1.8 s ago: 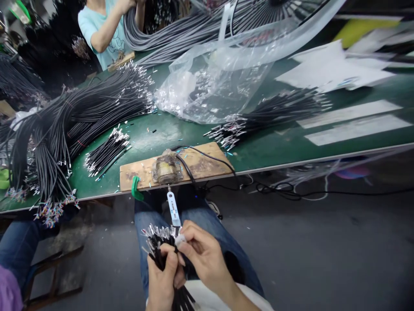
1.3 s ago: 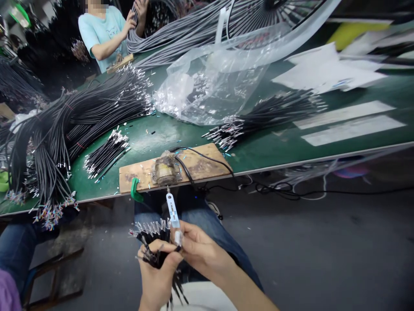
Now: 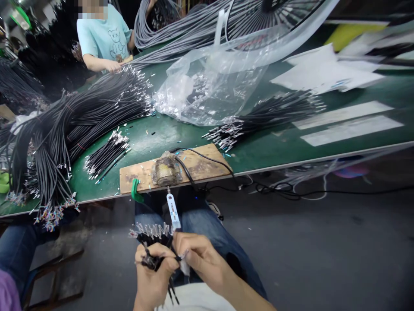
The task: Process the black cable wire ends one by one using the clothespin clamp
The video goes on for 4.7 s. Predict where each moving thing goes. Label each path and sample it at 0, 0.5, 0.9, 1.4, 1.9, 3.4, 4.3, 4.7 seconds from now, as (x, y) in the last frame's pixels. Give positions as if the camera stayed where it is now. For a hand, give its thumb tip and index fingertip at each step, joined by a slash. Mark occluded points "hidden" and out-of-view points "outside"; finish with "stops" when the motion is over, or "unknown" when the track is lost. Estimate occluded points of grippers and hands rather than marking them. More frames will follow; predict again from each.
bundle of short black cables: (157, 256) (146, 257) (153, 244) (151, 256) (159, 262) (156, 254) (153, 245) (156, 255)
left hand: (175, 252)/(179, 269) (169, 248)/(170, 250) (175, 234)/(176, 240) (174, 248)/(173, 249) (176, 255)/(177, 260) (176, 248)/(177, 256) (176, 237)/(177, 243) (173, 247)/(172, 244)
right hand: (186, 252)/(192, 272) (168, 192)/(171, 212) (165, 194)/(177, 211) (193, 202)/(200, 224) (174, 240)/(176, 260) (175, 237)/(181, 243) (176, 188)/(181, 208) (191, 211)/(200, 231)

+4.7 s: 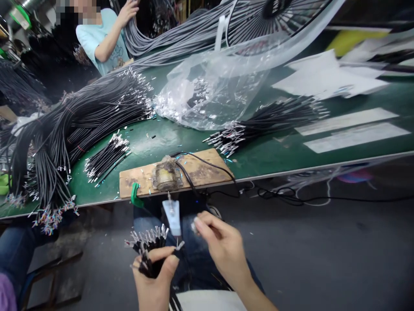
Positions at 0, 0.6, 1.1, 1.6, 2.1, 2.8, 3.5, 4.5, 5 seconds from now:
bundle of short black cables: (155, 263) (161, 267) (163, 270) (163, 268) (156, 271) (164, 269) (155, 263) (150, 264) (167, 273)
left hand: (173, 254)/(172, 251) (177, 263)/(172, 264) (169, 258)/(175, 272) (168, 252)/(174, 273) (171, 257)/(173, 269) (169, 255)/(175, 273) (177, 263)/(176, 267) (172, 257)/(172, 259) (183, 258)/(193, 272)
right hand: (191, 218)/(200, 238) (172, 253)/(173, 263) (178, 248)/(178, 268) (177, 247)/(181, 256) (188, 249)/(188, 261) (186, 241)/(189, 258) (181, 234)/(194, 250) (190, 213)/(180, 220) (166, 248)/(166, 257)

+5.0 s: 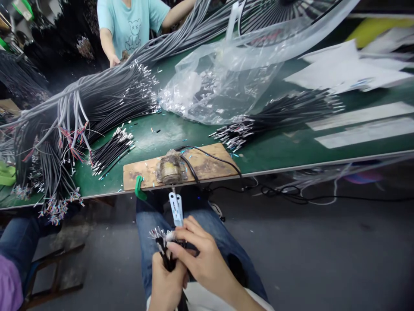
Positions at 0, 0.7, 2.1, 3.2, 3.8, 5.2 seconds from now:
bundle of short black cables: (169, 262) (165, 262) (164, 251) (152, 240) (158, 250) (166, 254)
left hand: (185, 248)/(194, 263) (169, 248)/(175, 264) (171, 238)/(176, 259) (173, 233)/(177, 237) (179, 247)/(180, 247) (172, 242)/(180, 263)
right hand: (169, 238)/(168, 247) (176, 240)/(183, 261) (178, 240)/(178, 247) (171, 191)/(179, 209) (190, 197)/(190, 217) (183, 227)/(182, 239)

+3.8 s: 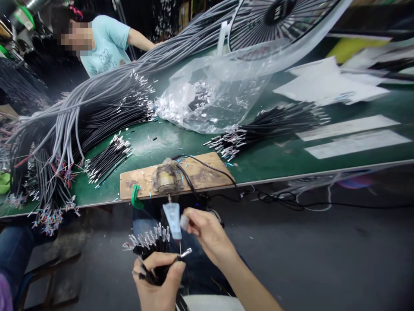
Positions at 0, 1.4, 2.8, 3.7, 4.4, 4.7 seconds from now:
bundle of short black cables: (155, 263) (164, 267) (145, 256) (152, 261) (165, 271) (162, 269)
left hand: (177, 260)/(178, 260) (170, 254)/(178, 277) (168, 255)/(170, 256) (177, 261)/(178, 263) (185, 265)/(186, 278) (169, 256)/(176, 278)
right hand: (187, 208)/(188, 228) (180, 239)/(180, 251) (170, 203)/(169, 216) (189, 208)/(193, 228) (172, 248)/(179, 269) (181, 252)/(174, 263)

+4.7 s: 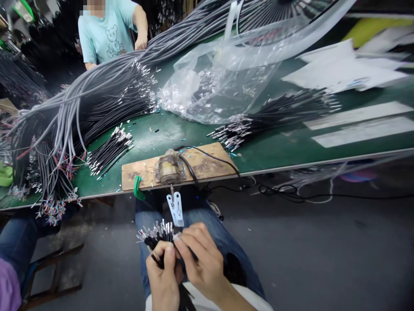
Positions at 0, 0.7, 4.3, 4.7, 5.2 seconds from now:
bundle of short black cables: (163, 255) (165, 257) (162, 254) (158, 249) (159, 244)
left hand: (170, 243)/(177, 264) (178, 249)/(187, 267) (161, 245)/(174, 254) (163, 240)/(170, 259) (164, 234)/(173, 254)
right hand: (182, 239)/(175, 249) (183, 230)/(189, 248) unknown

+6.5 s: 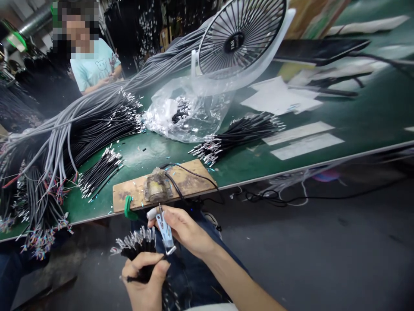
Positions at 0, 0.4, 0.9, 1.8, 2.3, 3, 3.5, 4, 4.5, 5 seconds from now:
bundle of short black cables: (142, 263) (144, 263) (148, 268) (161, 286) (171, 294) (164, 299) (162, 289) (160, 286) (157, 284) (159, 291)
left hand: (163, 260)/(163, 261) (164, 257)/(166, 260) (169, 266)/(170, 268) (177, 283)/(182, 284) (195, 295)/(190, 288) (177, 288)/(176, 287) (170, 276)/(180, 293) (176, 279)/(176, 282) (174, 274)/(177, 282) (182, 292)/(186, 292)
right hand: (161, 210)/(155, 225) (162, 211)/(164, 229) (178, 210)/(166, 228) (169, 279)/(158, 279) (172, 280)/(174, 298) (175, 267)/(183, 286) (174, 262)/(175, 267) (173, 258)/(183, 274) (188, 264)/(186, 269) (176, 264)/(192, 273)

